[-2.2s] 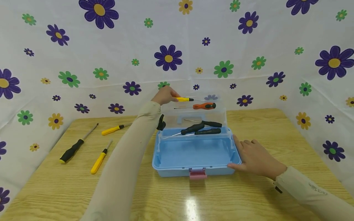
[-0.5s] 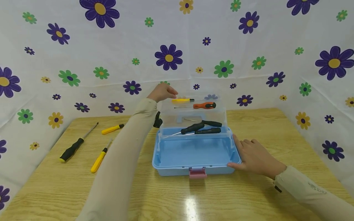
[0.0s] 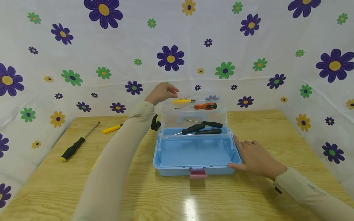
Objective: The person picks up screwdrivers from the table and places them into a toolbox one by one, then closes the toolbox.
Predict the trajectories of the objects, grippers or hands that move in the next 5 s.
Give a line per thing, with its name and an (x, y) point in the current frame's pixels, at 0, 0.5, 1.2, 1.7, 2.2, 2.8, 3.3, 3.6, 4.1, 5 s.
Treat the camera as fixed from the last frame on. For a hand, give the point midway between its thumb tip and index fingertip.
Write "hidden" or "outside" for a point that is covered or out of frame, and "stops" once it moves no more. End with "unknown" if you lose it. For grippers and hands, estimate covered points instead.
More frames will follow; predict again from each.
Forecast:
left hand: (173, 95) (171, 96) (160, 96) (150, 102) (138, 107) (121, 118) (111, 129) (107, 134) (107, 143) (103, 152)

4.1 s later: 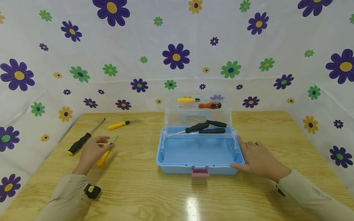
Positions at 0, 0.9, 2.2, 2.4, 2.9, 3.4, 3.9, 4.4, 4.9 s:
yellow screwdriver with black collar: (108, 150) (108, 149) (109, 148) (109, 147) (109, 147) (110, 147) (113, 143) (118, 138) (124, 130)
left hand: (112, 139) (108, 147) (102, 152) (101, 152) (102, 152) (102, 151) (106, 147) (111, 141) (116, 134)

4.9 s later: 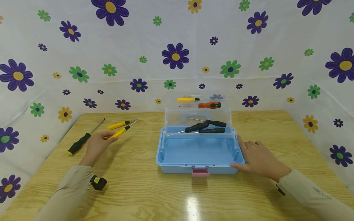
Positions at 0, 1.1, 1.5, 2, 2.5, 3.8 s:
yellow screwdriver with black collar: (123, 130) (140, 108) (150, 101) (162, 93) (171, 88) (189, 91)
left hand: (116, 134) (131, 112) (140, 105) (150, 97) (160, 91) (175, 92)

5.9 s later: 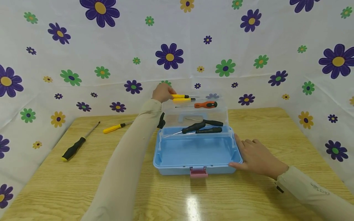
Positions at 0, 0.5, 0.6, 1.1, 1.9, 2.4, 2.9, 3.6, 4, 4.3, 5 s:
left hand: (170, 97) (171, 97) (171, 97) (170, 97) (168, 95) (167, 94) (160, 94) (148, 97) (140, 100) (131, 103) (115, 110)

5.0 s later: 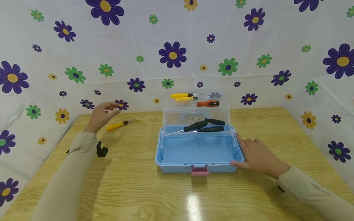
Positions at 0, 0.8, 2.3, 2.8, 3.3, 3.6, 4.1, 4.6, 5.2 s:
left hand: (118, 108) (114, 116) (117, 124) stops

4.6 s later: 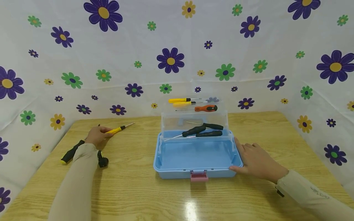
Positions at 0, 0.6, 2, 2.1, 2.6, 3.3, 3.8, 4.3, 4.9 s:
yellow screwdriver with black collar: (119, 129) (119, 128) (119, 119) (120, 119) (122, 115) (132, 112) (141, 112) (149, 110) (156, 107)
left hand: (112, 131) (112, 130) (111, 122) (111, 121) (113, 119) (122, 115) (130, 115) (138, 114) (145, 110)

